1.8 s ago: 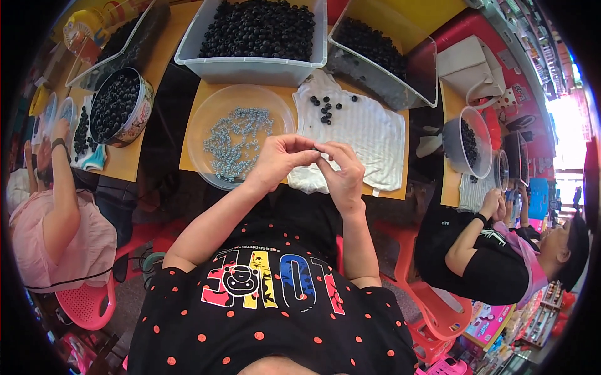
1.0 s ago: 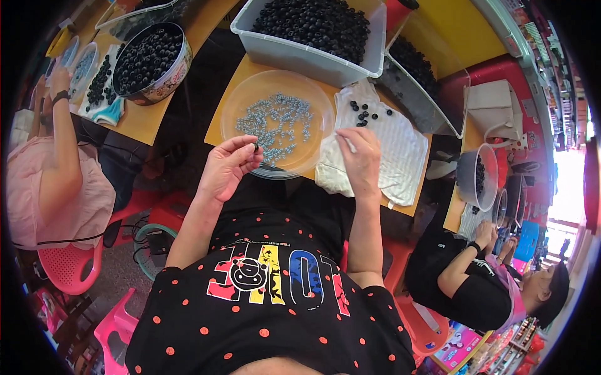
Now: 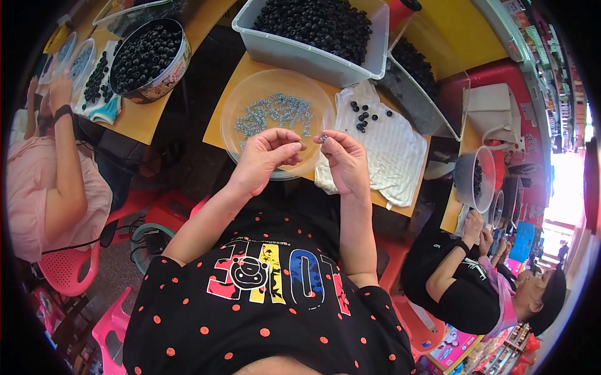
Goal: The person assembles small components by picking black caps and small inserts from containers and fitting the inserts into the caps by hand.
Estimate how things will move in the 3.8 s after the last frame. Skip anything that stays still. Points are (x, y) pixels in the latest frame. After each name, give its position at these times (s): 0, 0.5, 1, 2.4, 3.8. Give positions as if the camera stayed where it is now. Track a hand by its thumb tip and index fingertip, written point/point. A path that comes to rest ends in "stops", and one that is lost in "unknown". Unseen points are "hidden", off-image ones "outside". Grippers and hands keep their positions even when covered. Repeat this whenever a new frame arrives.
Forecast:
black round cap: (301, 146) (327, 150) (357, 174) (345, 167) (338, 166)
small silver-blue insert: (323, 138) (328, 149) (358, 174) hidden hidden
left hand: (295, 145)/(299, 138) (321, 155)/(325, 145) (352, 177)/(354, 172) (339, 165)/(348, 160) (330, 164)/(337, 160)
right hand: (329, 140)/(323, 133) (332, 154)/(329, 147) (356, 178)/(359, 174) (360, 181)/(367, 176) (369, 165)/(369, 156)

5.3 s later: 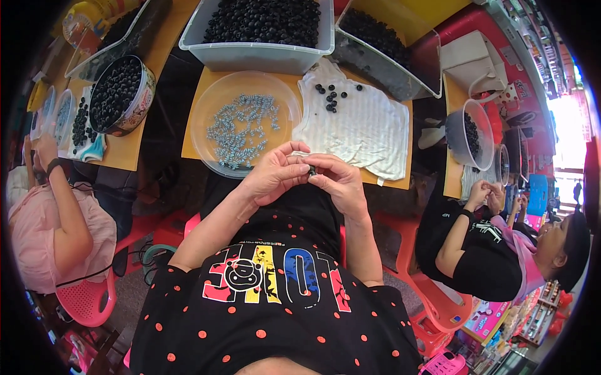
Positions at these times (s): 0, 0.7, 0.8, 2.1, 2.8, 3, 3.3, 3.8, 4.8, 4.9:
black round cap: (312, 171) (286, 39) (281, 26) hidden hidden hidden hidden hidden hidden hidden
black round cap: (333, 111) (333, 111) (333, 111) (326, 140) (320, 133) (325, 139) (327, 139) (317, 129) (320, 148) (320, 149)
small black plug: hidden hidden hidden hidden hidden hidden hidden (340, 138) (326, 149) (326, 150)
left hand: (305, 164)/(309, 150) (279, 50)/(282, 41) (273, 26)/(275, 17) (320, 138)/(324, 137) (317, 133)/(319, 130) (321, 140)/(323, 135) (326, 141)/(328, 135) (313, 130)/(317, 124) (312, 149)/(317, 144) (312, 150)/(317, 144)
right hand: (310, 180)/(308, 161) (345, 124)/(345, 113) (345, 119)/(346, 109) (334, 149)/(339, 141) (338, 147)/(343, 140) (328, 148)/(334, 140) (331, 147)/(336, 143) (342, 141)/(346, 138) (329, 155)/(334, 148) (327, 155)/(332, 149)

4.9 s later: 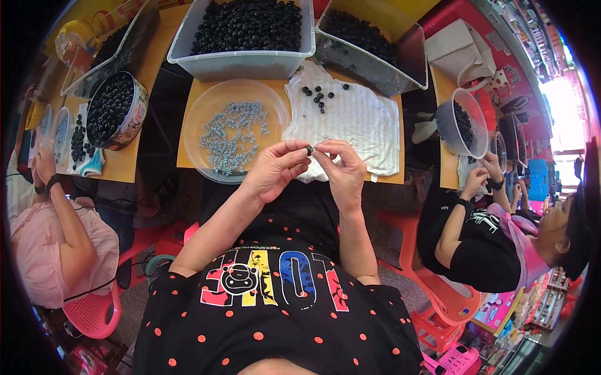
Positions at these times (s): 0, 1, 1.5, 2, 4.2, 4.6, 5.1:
black round cap: (321, 105) (321, 105) (321, 105) (321, 105) (321, 105) (303, 126) (264, 160)
small black plug: (314, 150) (323, 140) (323, 140) (320, 141) hidden hidden hidden
left hand: (300, 151)/(306, 145) (294, 149)/(301, 144) (292, 148)/(298, 144) (293, 149)/(298, 144) (262, 31)/(259, 18) (289, 132)/(290, 125) (253, 159)/(257, 154)
right hand: (315, 155)/(320, 148) (336, 140)/(335, 133) (333, 141)/(334, 135) (324, 144)/(325, 138) (324, 108)/(328, 103) (305, 133)/(307, 120) (268, 168)/(264, 151)

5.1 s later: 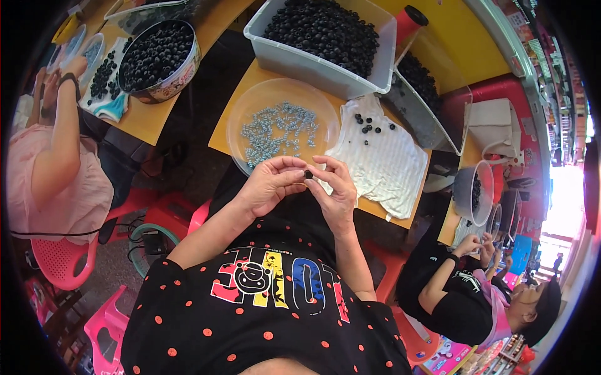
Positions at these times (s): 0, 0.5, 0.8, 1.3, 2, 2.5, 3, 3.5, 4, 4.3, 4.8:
black round cap: (308, 174) (275, 191) (273, 171) (299, 167) (286, 160) (294, 153) (309, 160) (324, 171) (337, 164) (338, 168) (337, 174)
small black plug: (366, 142) (366, 142) (366, 142) (366, 142) (366, 142) (366, 142) (366, 142) (366, 142) (351, 167) (339, 170) hidden
small silver-blue insert: hidden hidden hidden hidden hidden (320, 138) (310, 161) hidden hidden hidden hidden
left hand: (298, 169)/(302, 165) (289, 159)/(299, 158) (274, 144)/(293, 150) (278, 145)/(307, 150) (281, 161)/(288, 154) (288, 153)/(294, 146) (301, 159)/(305, 151) (313, 166)/(318, 159) (324, 161)/(331, 156) (326, 164)/(333, 158) (327, 170)/(334, 160)
right hand: (308, 183)/(312, 166) (324, 133)/(323, 126) (301, 172)/(300, 157) (303, 176)/(306, 161) (318, 129)/(320, 125) (322, 143)/(320, 135) (313, 169)/(315, 158) (369, 146)/(372, 141) (353, 172)/(356, 165) (342, 176)/(347, 168) (334, 183)/(341, 174)

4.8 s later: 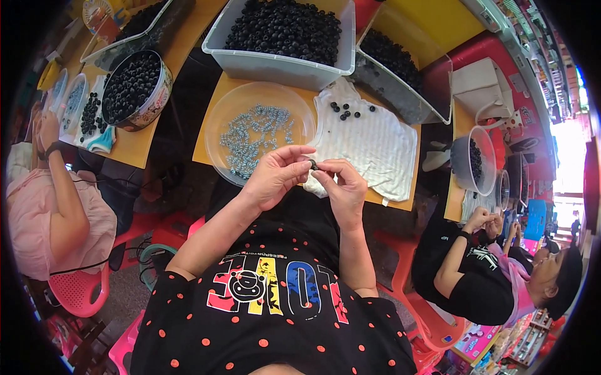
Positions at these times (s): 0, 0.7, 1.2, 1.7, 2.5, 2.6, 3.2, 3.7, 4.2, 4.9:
black round cap: (372, 109) (372, 109) (369, 108) (350, 142) (267, 180) (257, 186) (250, 171) (251, 154) (269, 152) (288, 165)
small silver-blue insert: hidden hidden hidden hidden hidden hidden (275, 123) (276, 124) (273, 153) hidden
left hand: (304, 162)/(311, 151) (314, 168)/(320, 153) (302, 49)/(306, 41) (320, 152)/(326, 148) unknown
right hand: (314, 175)/(320, 164) (320, 177)/(320, 162) (371, 111)/(374, 106) (349, 150)/(353, 138) (273, 119)/(272, 114) (272, 120)/(271, 116) (279, 123)/(278, 121) (278, 128)/(281, 124) (281, 154)/(283, 149) (353, 128)/(352, 125)

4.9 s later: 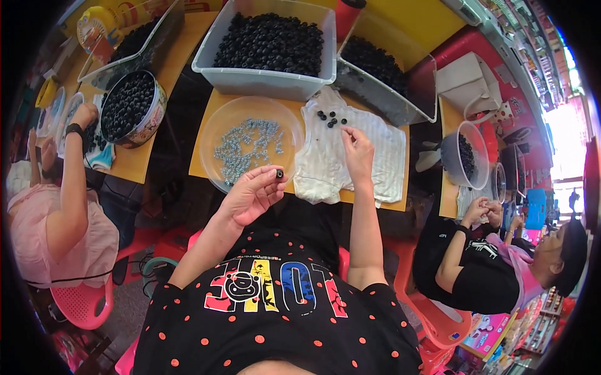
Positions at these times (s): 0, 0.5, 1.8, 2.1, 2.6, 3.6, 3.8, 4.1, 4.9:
black round cap: (279, 173) (273, 177) (226, 156) (226, 156) (228, 158) (226, 199) (230, 199) (244, 197) (274, 181)
handful of small black plugs: hidden hidden hidden hidden (393, 79) (352, 127) (353, 137) (359, 143) (359, 143)
left hand: (270, 172)/(278, 169) (265, 175)/(274, 173) (216, 151)/(226, 150) (217, 152)/(226, 151) (221, 153)/(229, 152) (217, 195)/(227, 193) (220, 194)/(230, 193) (236, 191)/(245, 190) (267, 175)/(274, 176)
right hand: (342, 134)/(341, 131) (343, 127)/(346, 114) (391, 65)/(400, 71) (386, 67)/(400, 69) (380, 63)/(381, 68) (348, 129)/(353, 126) (349, 138)/(354, 130) (370, 145)/(369, 137) (371, 161)/(373, 158)

